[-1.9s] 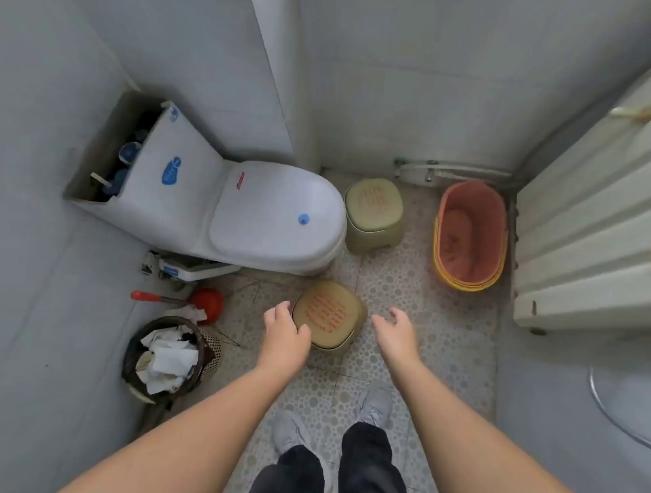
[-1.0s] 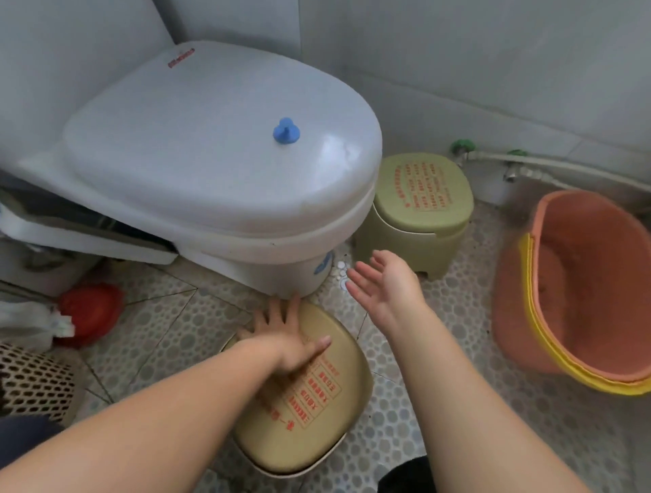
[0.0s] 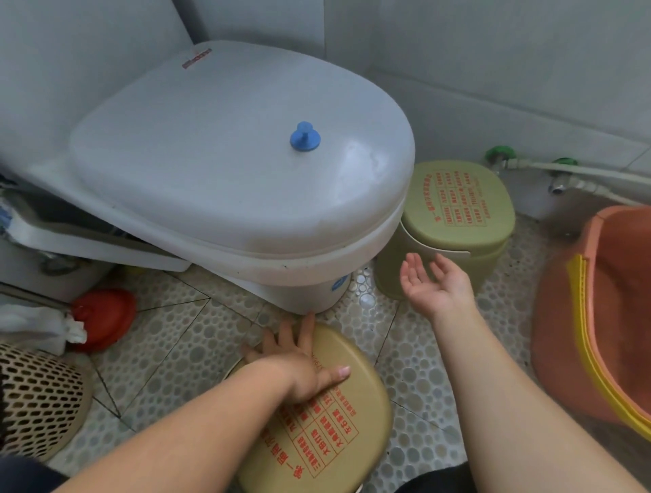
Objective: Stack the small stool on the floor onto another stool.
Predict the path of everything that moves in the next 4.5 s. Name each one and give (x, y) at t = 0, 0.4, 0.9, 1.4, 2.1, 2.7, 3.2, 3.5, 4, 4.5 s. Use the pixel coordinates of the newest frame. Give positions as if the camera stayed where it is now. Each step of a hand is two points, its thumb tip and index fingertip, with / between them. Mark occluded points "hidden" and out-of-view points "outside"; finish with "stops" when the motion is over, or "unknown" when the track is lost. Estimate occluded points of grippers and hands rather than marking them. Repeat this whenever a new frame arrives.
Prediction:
light green plastic stool: (450, 222) (450, 222) (451, 218) (472, 233) (499, 302) (549, 436) (544, 436) (524, 398) (516, 375) (545, 372)
left hand: (348, 366)/(307, 308) (348, 368)/(307, 309) (348, 367)/(306, 309) (348, 365)/(307, 309) (350, 364)/(310, 309) (344, 363)/(310, 312) (342, 361)/(310, 309) (304, 360)/(282, 320) (236, 364)/(245, 362) (242, 383)/(247, 393)
right hand: (427, 254)/(423, 257) (426, 251)/(420, 246) (434, 228)/(412, 238) (442, 246)/(433, 245) (507, 354)/(492, 348) outside outside outside outside outside/(567, 482)

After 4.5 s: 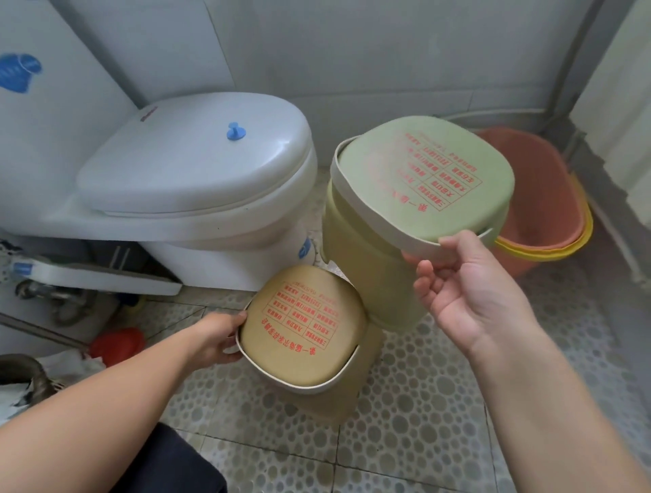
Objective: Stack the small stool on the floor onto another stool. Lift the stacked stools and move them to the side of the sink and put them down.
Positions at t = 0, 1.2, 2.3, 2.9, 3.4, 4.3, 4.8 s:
light green plastic stool: (415, 213) (406, 210) (403, 246) (387, 259) (389, 270) (388, 309) (385, 316)
tan plastic stool: (308, 338) (385, 353) (373, 382) (373, 382) (373, 382) hidden hidden
left hand: (246, 319)/(251, 324) (325, 313)/(334, 323) (296, 185)/(316, 216) (308, 225)/(304, 248) (303, 242)/(293, 259) (324, 300)/(328, 312) (324, 314)/(328, 327)
right hand: (430, 241)/(414, 235) (461, 222)/(437, 226) (478, 250)/(454, 258) (452, 260)/(434, 265) (498, 243)/(482, 287) (473, 288)/(444, 284) (438, 296)/(439, 300)

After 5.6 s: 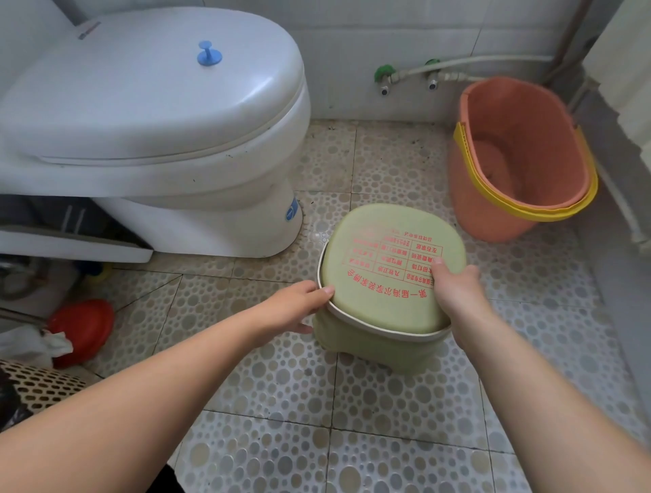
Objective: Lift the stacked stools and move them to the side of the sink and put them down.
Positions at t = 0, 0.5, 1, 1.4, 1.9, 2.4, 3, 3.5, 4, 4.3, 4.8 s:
light green plastic stool: (390, 283) (390, 285) (392, 285) (393, 283) (391, 284) (373, 281) (362, 274) (376, 267) hidden hidden hidden
left hand: (333, 286)/(333, 299) (335, 292)/(320, 311) (332, 287)/(312, 281) (348, 284)/(323, 276) (350, 283)/(325, 274) (334, 267)/(309, 267) (308, 264)/(298, 266) (316, 248)/(296, 248) unknown
right hand: (439, 256)/(459, 269) (440, 258)/(461, 271) (467, 308)/(442, 306) (453, 303)/(442, 308) (444, 292)/(425, 291) (441, 294)/(429, 298) (432, 292)/(422, 293) (457, 297)/(431, 301) unknown

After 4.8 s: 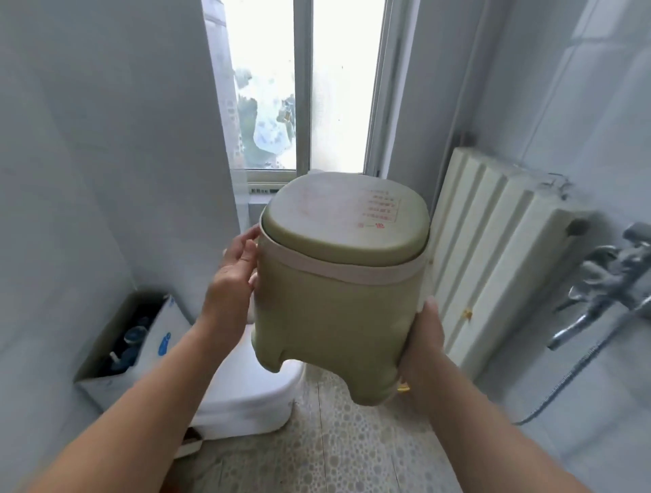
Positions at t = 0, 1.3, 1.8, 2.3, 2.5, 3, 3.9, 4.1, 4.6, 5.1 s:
light green plastic stool: (342, 280) (346, 315) (301, 470) outside hidden hidden hidden hidden hidden hidden
left hand: (247, 238)/(268, 228) (248, 350)/(275, 346) outside unknown
right hand: (432, 294)/(408, 303) (396, 297)/(382, 306) (363, 400)/(335, 408) outside outside unknown

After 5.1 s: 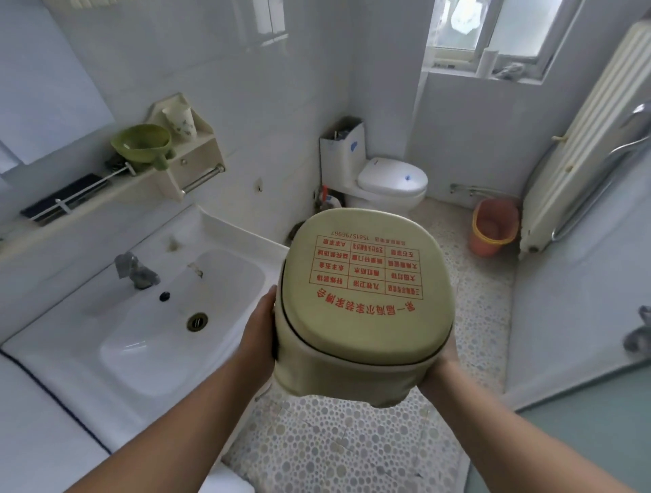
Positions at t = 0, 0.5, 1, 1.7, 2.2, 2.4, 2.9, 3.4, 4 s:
light green plastic stool: (363, 303) (328, 334) (367, 364) (337, 406) (314, 416) (308, 416) (307, 417) (305, 413) (288, 399)
left hand: (278, 290)/(309, 292) (261, 309)/(278, 316) (310, 329)/(332, 341) (306, 379)/(308, 379) (288, 392)/(289, 391) (284, 393)/(284, 391) (282, 394)/(281, 390) (294, 429)/(300, 443) (296, 415)/(307, 423)
right hand: (426, 304)/(406, 301) (391, 353)/(375, 346) (430, 382)/(416, 386) (373, 410)/(360, 411) (345, 417)/(334, 419) (340, 417)/(330, 419) (335, 420)/(326, 423) (340, 407)/(332, 413) (323, 400)/(317, 405)

